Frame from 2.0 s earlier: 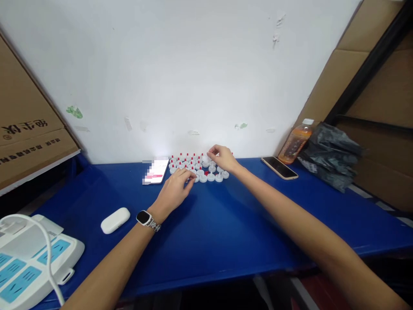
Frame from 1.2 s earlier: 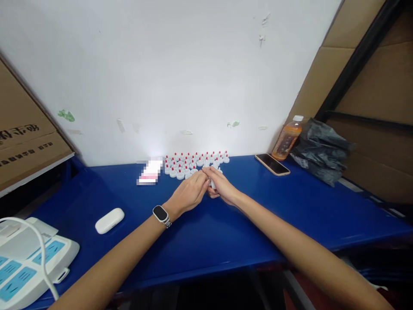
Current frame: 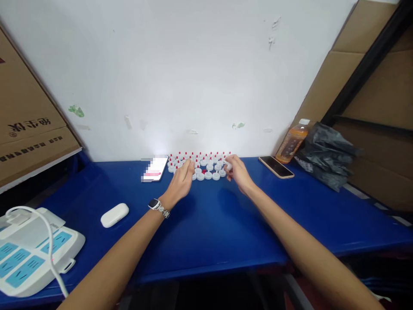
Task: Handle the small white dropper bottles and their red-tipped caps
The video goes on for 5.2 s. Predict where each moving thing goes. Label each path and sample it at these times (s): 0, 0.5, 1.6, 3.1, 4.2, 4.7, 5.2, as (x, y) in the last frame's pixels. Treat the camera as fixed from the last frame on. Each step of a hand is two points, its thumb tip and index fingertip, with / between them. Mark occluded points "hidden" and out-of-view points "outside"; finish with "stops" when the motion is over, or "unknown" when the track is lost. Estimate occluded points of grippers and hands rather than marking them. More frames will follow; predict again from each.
white dropper cap with red tip: (228, 166) (203, 161) (201, 164) hidden hidden hidden hidden
white dropper cap with red tip: hidden hidden hidden (197, 168) (214, 185) (229, 160) (220, 166)
left hand: (193, 162)/(192, 173) (200, 169)/(198, 176) (201, 175)/(203, 174) (185, 171)/(188, 172) (209, 184)/(209, 189) (190, 158)/(189, 173) (207, 158)/(207, 164)
right hand: (227, 158)/(228, 161) (202, 159)/(206, 163) (201, 162)/(201, 164) (196, 163)/(198, 165) (205, 170)/(209, 176) (230, 154)/(228, 158) (222, 158)/(219, 166)

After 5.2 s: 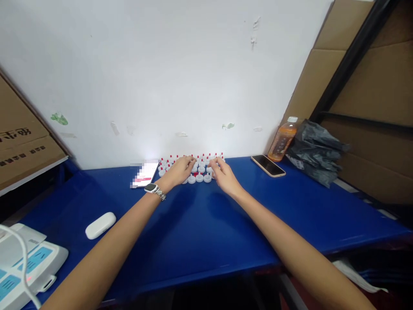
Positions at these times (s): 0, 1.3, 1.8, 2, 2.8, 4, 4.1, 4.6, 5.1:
white dropper cap with red tip: (210, 170) (187, 173) hidden hidden hidden hidden hidden hidden hidden
white dropper cap with red tip: hidden hidden (182, 170) (181, 166) (203, 191) (200, 181) (188, 179) (180, 173) hidden
left hand: (196, 161)/(197, 167) (167, 170)/(165, 176) (169, 172)/(168, 177) (169, 171)/(169, 176) (198, 187)/(200, 192) (173, 172)/(173, 178) (170, 172)/(171, 177) (164, 172)/(162, 179) (165, 173)/(165, 179)
right hand: (211, 162)/(209, 169) (189, 174)/(187, 174) (181, 171)/(181, 171) (182, 161)/(183, 161) (192, 174)/(190, 184) (195, 174)/(194, 182) (186, 171)/(186, 177) (181, 171)/(180, 172) (173, 178)/(174, 175)

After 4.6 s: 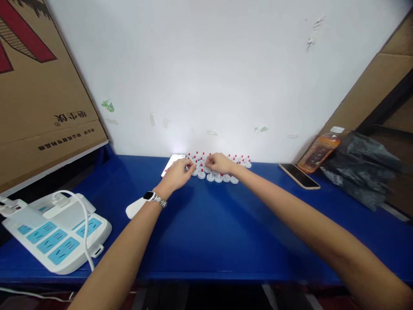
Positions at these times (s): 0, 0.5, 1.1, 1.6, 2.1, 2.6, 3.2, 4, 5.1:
white dropper cap with red tip: hidden (202, 173) (217, 172) (233, 183) (243, 175) (251, 168) (219, 170) (202, 173) hidden
left hand: (196, 165)/(193, 172) (198, 166)/(195, 172) (211, 168)/(211, 174) (228, 182)/(224, 186) (233, 174)/(231, 185) (232, 162)/(228, 165) (198, 159)/(197, 165) (188, 159)/(187, 164) (185, 156)/(184, 161)
right hand: (209, 167)/(207, 168) (202, 172)/(203, 170) (220, 165)/(222, 167) (229, 168)/(231, 186) (234, 172)/(235, 183) (253, 161)/(254, 173) (218, 165)/(216, 169) (202, 171)/(199, 172) (198, 161)/(199, 162)

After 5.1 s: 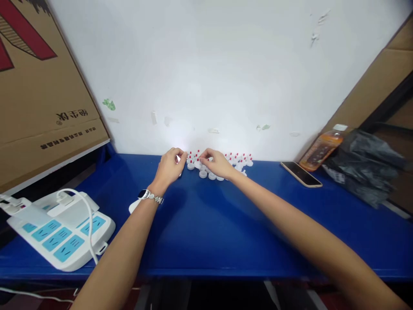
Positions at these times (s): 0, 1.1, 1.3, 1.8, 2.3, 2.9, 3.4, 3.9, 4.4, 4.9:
white dropper cap with red tip: (199, 164) (231, 185) (240, 186) (252, 174) (254, 173) (257, 171) (247, 167) hidden hidden hidden
white dropper cap with red tip: hidden hidden hidden hidden hidden hidden hidden (245, 159) (247, 181) (251, 188)
left hand: (187, 154)/(186, 160) (228, 178)/(225, 183) (235, 178)/(232, 186) (249, 168)/(243, 177) (229, 157)/(225, 167) (239, 167)/(234, 171) (237, 174)/(232, 179) (234, 171)/(229, 177) (238, 173)/(237, 175) (246, 184)/(242, 187)
right hand: (200, 159)/(202, 161) (228, 170)/(227, 187) (233, 174)/(237, 188) (249, 166)/(252, 176) (253, 164)/(250, 175) (258, 165)/(253, 169) (248, 162)/(245, 162) (247, 153)/(247, 154) (241, 171)/(240, 176) (246, 169)/(241, 176)

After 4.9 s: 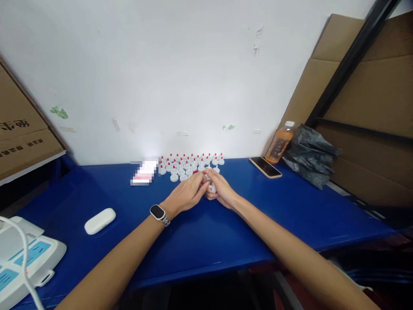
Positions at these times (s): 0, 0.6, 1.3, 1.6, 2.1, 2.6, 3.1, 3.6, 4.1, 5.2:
white dropper cap with red tip: (212, 188) (210, 188) (219, 172) (208, 176) (207, 179) (215, 160) (215, 163) hidden hidden hidden
white dropper cap with red tip: hidden hidden hidden hidden hidden hidden hidden (221, 161) (219, 171) hidden
left hand: (208, 184)/(206, 187) (208, 182)/(206, 189) (199, 163)/(199, 164) (209, 180)/(207, 175) (214, 183)/(212, 179) (209, 175)/(206, 175) (208, 178)/(207, 180) (220, 172)/(218, 175) (205, 179)/(205, 180) (204, 181)/(205, 193)
right hand: (205, 170)/(204, 177) (203, 173)/(207, 191) (219, 160)/(218, 171) (211, 168)/(211, 176) (207, 170)/(204, 177) (217, 156)/(217, 160) (215, 158)/(215, 159) (221, 159)/(222, 159) (219, 164)/(219, 168) (203, 178)/(204, 190)

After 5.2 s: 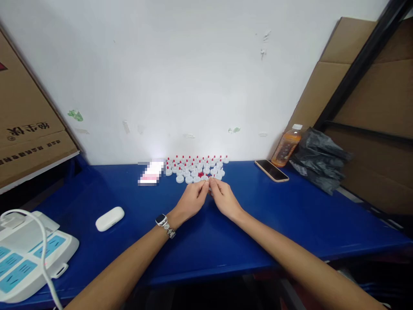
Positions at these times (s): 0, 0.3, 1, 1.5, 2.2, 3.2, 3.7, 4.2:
white dropper cap with red tip: hidden hidden (217, 182) (215, 184) (175, 181) (165, 170) hidden hidden
white dropper cap with red tip: hidden hidden hidden hidden hidden hidden (189, 181) (198, 177)
left hand: (211, 183)/(211, 194) (209, 183)/(209, 192) (206, 167)/(204, 169) (210, 189)/(207, 181) (173, 185)/(172, 175) (163, 184)/(164, 187) (195, 189)/(191, 182) (202, 179)/(199, 175)
right hand: (210, 179)/(210, 192) (210, 180)/(209, 191) (214, 178)/(215, 186) (213, 177)/(206, 180) (178, 179)/(178, 180) (165, 166)/(168, 167) (189, 177)/(197, 182) (199, 177)/(198, 176)

